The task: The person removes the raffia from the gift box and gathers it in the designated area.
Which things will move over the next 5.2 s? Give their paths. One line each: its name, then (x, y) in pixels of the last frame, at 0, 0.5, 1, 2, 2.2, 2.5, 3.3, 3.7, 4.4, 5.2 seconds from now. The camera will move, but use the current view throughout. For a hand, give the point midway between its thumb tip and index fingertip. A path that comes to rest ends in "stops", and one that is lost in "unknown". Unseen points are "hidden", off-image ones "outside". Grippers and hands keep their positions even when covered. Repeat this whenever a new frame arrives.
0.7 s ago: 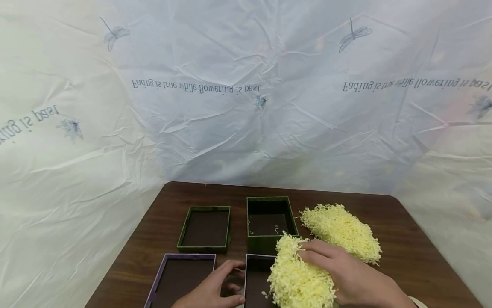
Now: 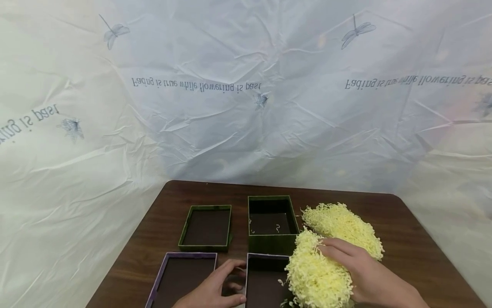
clump of yellow raffia: (317, 273) (329, 274) (335, 274) (345, 278) (348, 279) (352, 284) (355, 289) (354, 291) stops
right hand: (344, 270) (355, 270) (360, 269) (368, 278) (367, 280) (362, 284) (362, 292) (360, 296) (359, 304) (360, 303)

